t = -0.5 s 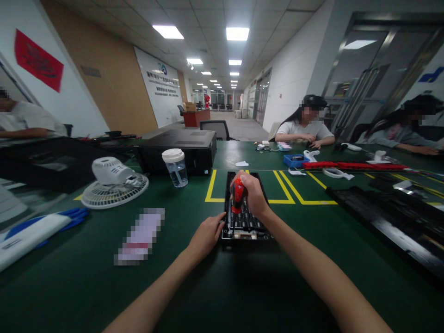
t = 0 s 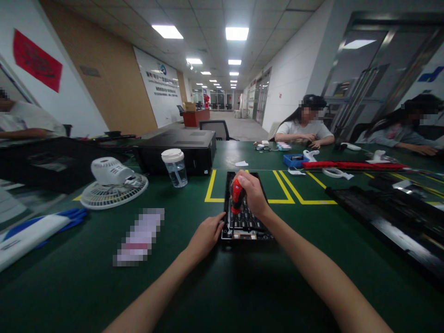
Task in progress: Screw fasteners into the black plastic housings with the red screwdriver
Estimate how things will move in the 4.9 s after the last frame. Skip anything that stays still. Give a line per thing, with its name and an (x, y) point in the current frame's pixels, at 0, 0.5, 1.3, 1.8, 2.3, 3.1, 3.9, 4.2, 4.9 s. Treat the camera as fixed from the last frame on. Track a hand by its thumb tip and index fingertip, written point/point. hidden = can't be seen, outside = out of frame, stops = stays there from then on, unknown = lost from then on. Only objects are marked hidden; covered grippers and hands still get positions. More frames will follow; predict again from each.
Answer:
right hand: (239, 176)/(237, 187) (237, 177)/(241, 187) (231, 180)/(242, 188) (228, 183)/(240, 186) (231, 181)/(228, 192) (232, 184)/(230, 188) (247, 175)/(238, 186) (247, 176)/(239, 185) (243, 177)/(234, 185)

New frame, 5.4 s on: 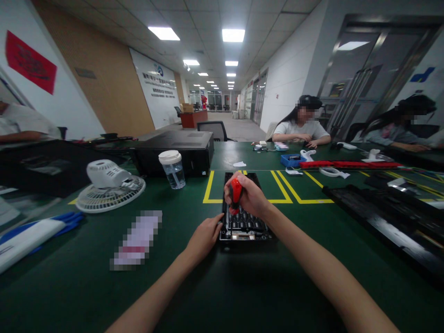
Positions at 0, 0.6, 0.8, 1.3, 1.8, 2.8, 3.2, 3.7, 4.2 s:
right hand: (239, 177)/(232, 185) (238, 178)/(239, 184) (238, 178)/(240, 184) (237, 181)/(240, 185) (232, 182)/(240, 185) (229, 184)/(240, 184) (229, 183)/(239, 185) (227, 185)/(217, 184) (229, 187)/(216, 182)

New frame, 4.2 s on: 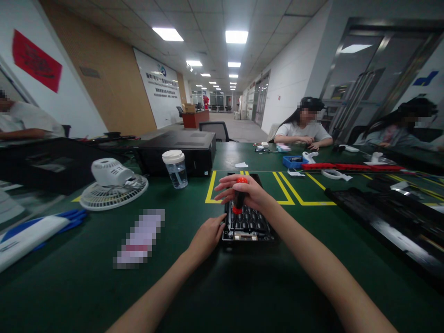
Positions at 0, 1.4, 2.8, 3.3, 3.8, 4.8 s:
right hand: (234, 187)/(221, 182) (244, 175)/(238, 184) (244, 177)/(238, 184) (244, 177)/(243, 184) (243, 178)/(247, 184) (241, 179)/(248, 183)

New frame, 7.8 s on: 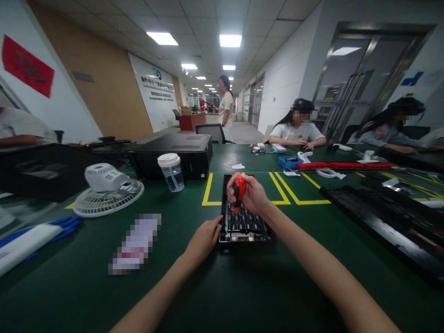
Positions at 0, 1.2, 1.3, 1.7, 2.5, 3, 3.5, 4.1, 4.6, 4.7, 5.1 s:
right hand: (243, 176)/(233, 184) (238, 178)/(232, 185) (238, 178)/(231, 185) (237, 180)/(235, 185) (232, 181)/(238, 185) (231, 182)/(240, 185) (231, 183)/(240, 183) (226, 185)/(229, 184) (227, 187)/(215, 186) (226, 186)/(213, 182) (223, 185)/(225, 189)

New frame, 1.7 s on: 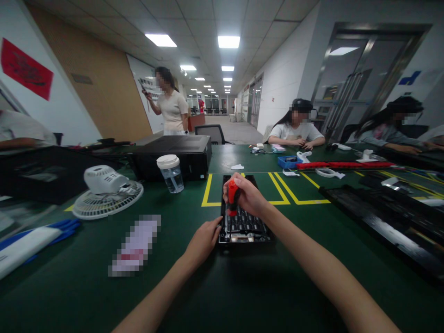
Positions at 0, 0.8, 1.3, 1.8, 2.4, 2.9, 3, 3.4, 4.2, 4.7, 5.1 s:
right hand: (235, 181)/(234, 186) (231, 182)/(236, 186) (229, 183)/(239, 186) (229, 184)/(239, 184) (225, 187)/(228, 184) (226, 188)/(214, 187) (225, 187)/(211, 183) (222, 186)/(224, 190) (233, 178)/(227, 186) (236, 178)/(230, 187) (237, 180)/(230, 187)

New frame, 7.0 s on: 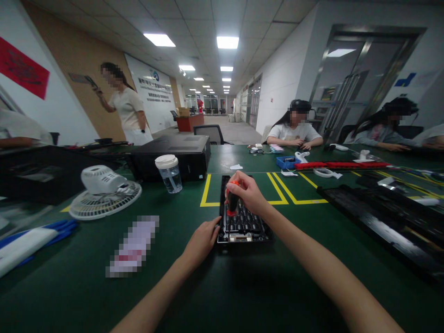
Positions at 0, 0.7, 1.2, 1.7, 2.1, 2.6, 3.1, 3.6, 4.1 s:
right hand: (229, 186)/(236, 188) (222, 190)/(232, 191) (224, 186)/(236, 190) (225, 188)/(227, 189) (221, 190)/(221, 189) stops

